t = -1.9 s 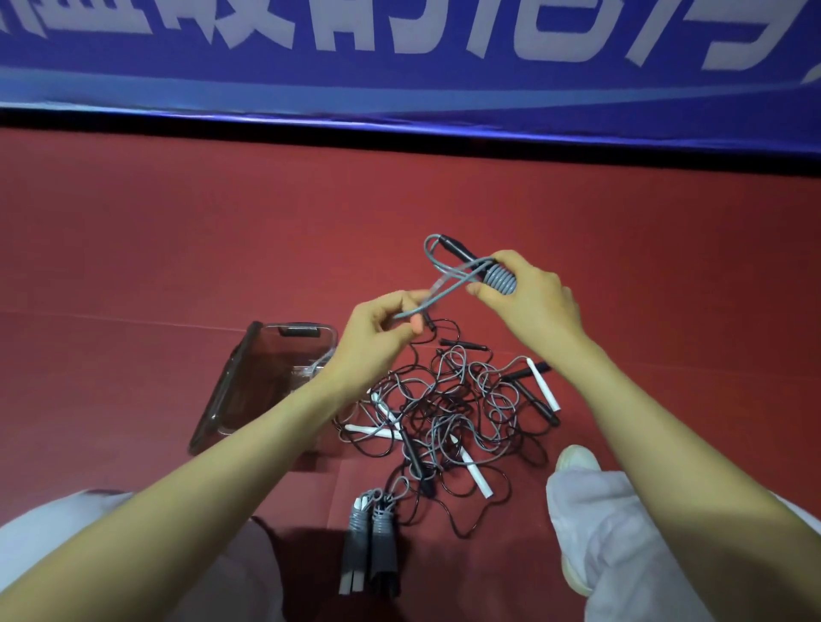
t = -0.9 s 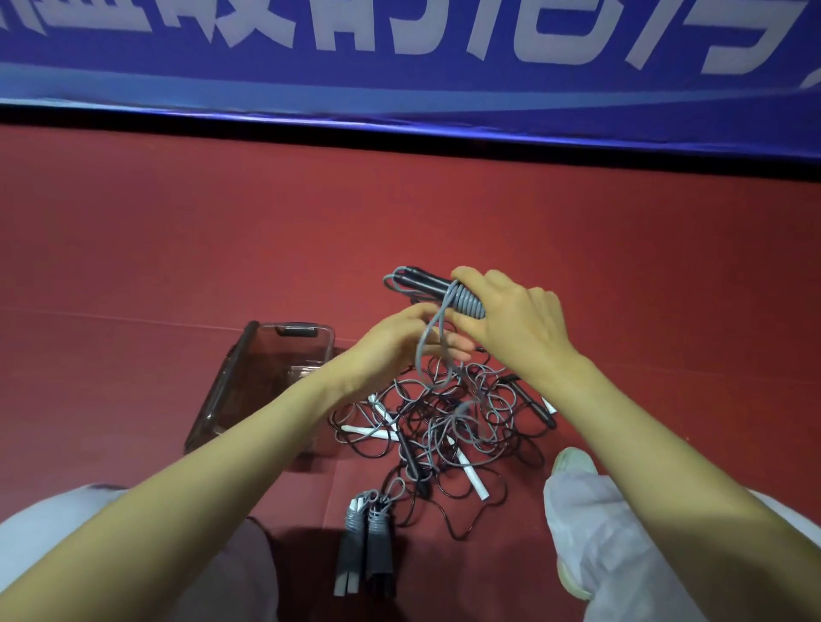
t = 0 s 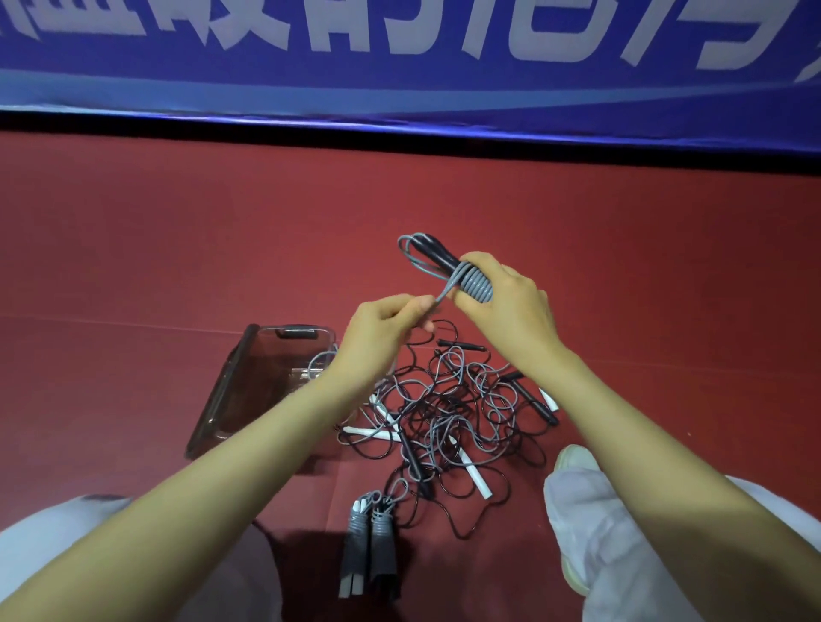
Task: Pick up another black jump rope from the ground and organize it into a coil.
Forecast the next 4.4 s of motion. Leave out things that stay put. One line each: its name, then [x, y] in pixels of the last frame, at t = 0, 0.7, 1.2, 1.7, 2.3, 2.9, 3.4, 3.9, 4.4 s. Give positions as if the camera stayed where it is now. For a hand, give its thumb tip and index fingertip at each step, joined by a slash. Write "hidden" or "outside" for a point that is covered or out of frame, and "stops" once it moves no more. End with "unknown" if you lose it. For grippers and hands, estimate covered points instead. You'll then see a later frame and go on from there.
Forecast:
gray jump rope with black handles: [468, 278] [480, 289] [503, 284] [495, 304] [523, 283] [488, 294] [456, 290] [464, 331] [453, 337]
left hand: [429, 295]/[437, 320] [427, 332]/[396, 340] [410, 352]/[389, 356] [381, 346]/[369, 387] [355, 326]/[364, 332] [355, 372]/[359, 362] [424, 288]/[455, 314] [414, 352]/[422, 345] [432, 332]/[429, 335]
right hand: [450, 287]/[458, 257] [476, 248]/[461, 282] [499, 246]/[486, 279] [491, 273]/[484, 303] [521, 250]/[509, 278] [473, 257]/[471, 286] [438, 254]/[439, 285] [438, 287]/[421, 336] [429, 345]/[439, 328]

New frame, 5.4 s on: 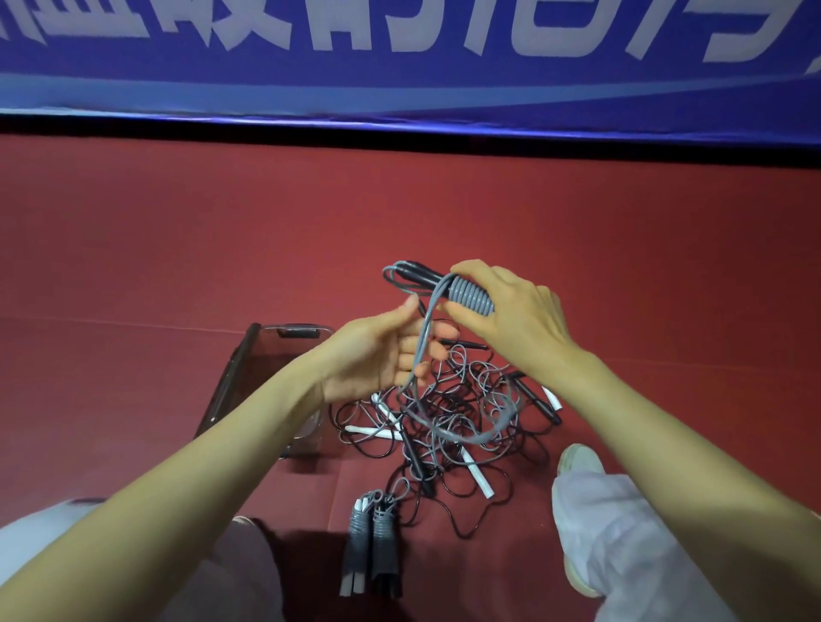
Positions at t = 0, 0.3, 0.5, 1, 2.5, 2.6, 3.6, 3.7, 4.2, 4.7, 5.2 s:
gray jump rope with black handles: [466, 294] [469, 292] [459, 285] [452, 291] [442, 339] [454, 298] [455, 292] [460, 284] [456, 315] [456, 324] [493, 270]
left hand: [423, 303]/[459, 338] [421, 316]/[422, 324] [398, 287]/[392, 304] [424, 309]/[423, 293] [418, 322]/[399, 326] [421, 300]/[409, 305] [418, 299]/[420, 296] [422, 296]/[424, 293] [422, 308]/[433, 292] [429, 321]/[435, 303] [399, 315]/[415, 341]
right hand: [445, 299]/[453, 269] [448, 300]/[463, 260] [438, 291]/[455, 251] [423, 298]/[437, 277] [414, 348]/[444, 326] [433, 297]/[465, 278] [432, 292]/[472, 266] [441, 281]/[473, 263] [439, 275]/[426, 301] [434, 285]/[431, 311] [469, 262]/[498, 268]

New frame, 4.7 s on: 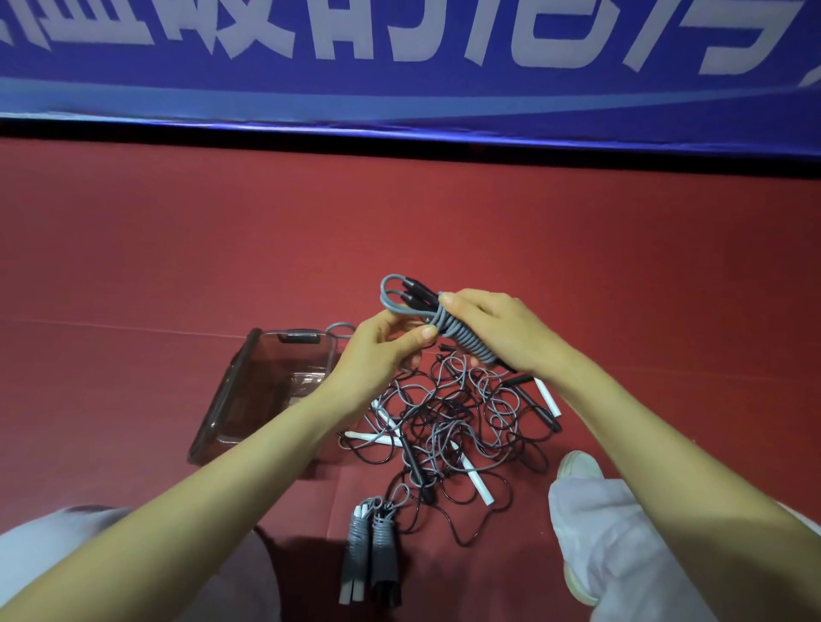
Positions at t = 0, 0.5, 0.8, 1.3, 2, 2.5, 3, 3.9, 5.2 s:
gray jump rope with black handles: [459, 331] [496, 279] [477, 289] [518, 256] [502, 266] [454, 383] [456, 292] [451, 342] [450, 336]
left hand: [432, 328]/[438, 310] [402, 322]/[418, 347] [380, 323]/[377, 328] [400, 302]/[409, 312] [391, 292]/[402, 297] [399, 334]/[394, 324] [422, 313]/[420, 306] [412, 337]/[415, 329] [396, 325]/[395, 311]
right hand: [438, 293]/[434, 319] [472, 271]/[500, 276] [447, 287]/[471, 281] [495, 244]/[521, 257] [474, 261]/[498, 265] [414, 371]/[420, 376] [430, 297]/[460, 288] [426, 314]/[442, 320] [427, 307]/[436, 319]

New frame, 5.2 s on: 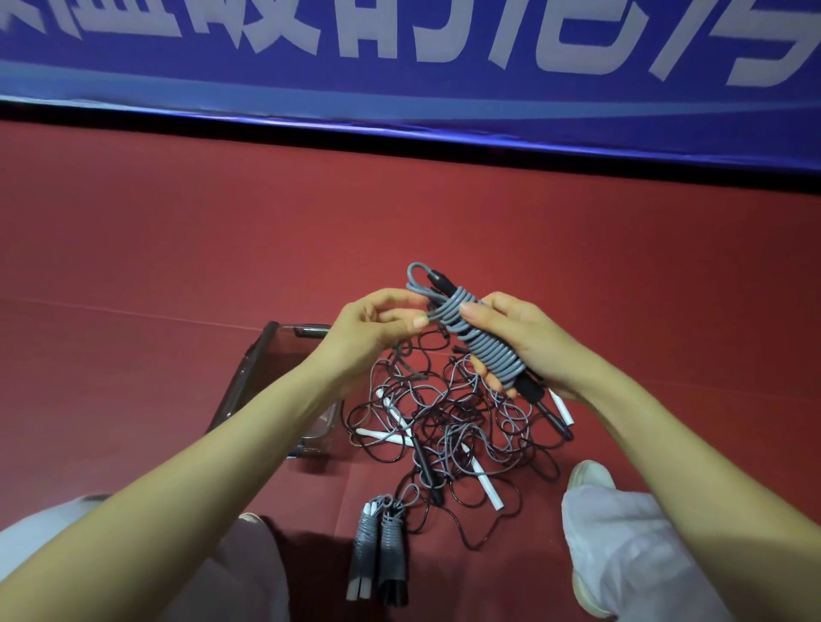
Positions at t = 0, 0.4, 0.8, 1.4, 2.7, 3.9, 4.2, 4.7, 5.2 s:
gray jump rope with black handles: [480, 339] [468, 338] [454, 331] [422, 345] [418, 352] [422, 356] [426, 355] [424, 353] [421, 361]
left hand: [425, 325]/[424, 311] [424, 311]/[436, 297] [446, 297]/[450, 284] [434, 315]/[435, 299] [440, 297]/[445, 297] [456, 325]/[455, 297] [458, 321]/[456, 294] [462, 328]/[459, 297] [464, 338]/[469, 303]
right hand: [460, 308]/[465, 321] [449, 311]/[444, 323] [456, 286]/[447, 313] [477, 301]/[465, 297] [467, 300]/[472, 296] [469, 307]/[480, 304] [461, 306]/[464, 301] [469, 312]/[463, 297] [455, 328]/[487, 300]

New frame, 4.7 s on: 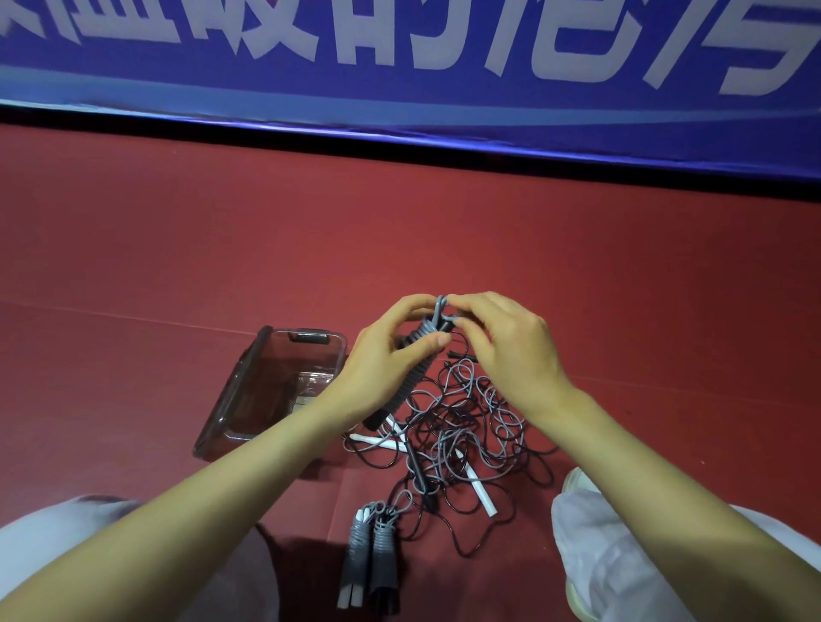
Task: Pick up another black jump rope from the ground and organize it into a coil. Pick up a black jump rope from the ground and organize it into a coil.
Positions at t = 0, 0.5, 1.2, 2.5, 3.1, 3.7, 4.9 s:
gray jump rope with black handles: [413, 359] [409, 367] [405, 369] [427, 414] [445, 385] [443, 452] [405, 566]
left hand: [451, 334]/[448, 303] [452, 344]/[457, 309] [453, 347]/[436, 312] [443, 372]/[429, 355] [432, 358]/[428, 355] [429, 470]/[429, 433] [384, 582]/[352, 530]
right hand: [458, 318]/[452, 303] [443, 333]/[475, 307] [442, 311]/[450, 310] [457, 322]/[456, 313] [447, 397]/[444, 335] [445, 466]/[443, 414] [399, 585]/[411, 545]

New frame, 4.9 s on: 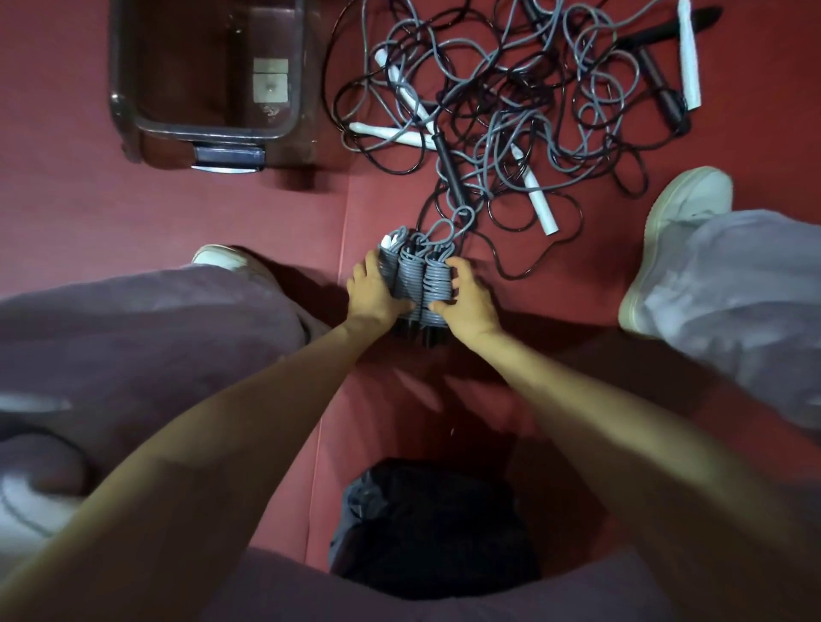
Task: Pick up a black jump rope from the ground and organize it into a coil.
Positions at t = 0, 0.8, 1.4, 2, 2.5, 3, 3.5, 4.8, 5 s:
black jump rope: [494, 96] [494, 96] [524, 65] [592, 69] [566, 68] outside hidden hidden hidden
left hand: [412, 304]/[371, 252] [455, 133]/[464, 110] [450, 126]/[455, 117] [517, 126]/[520, 108] [532, 124]/[524, 121] outside unknown
right hand: [431, 307]/[444, 267] [561, 102]/[556, 77] [538, 69]/[536, 81] [588, 89]/[580, 81] [562, 96]/[560, 91] outside unknown

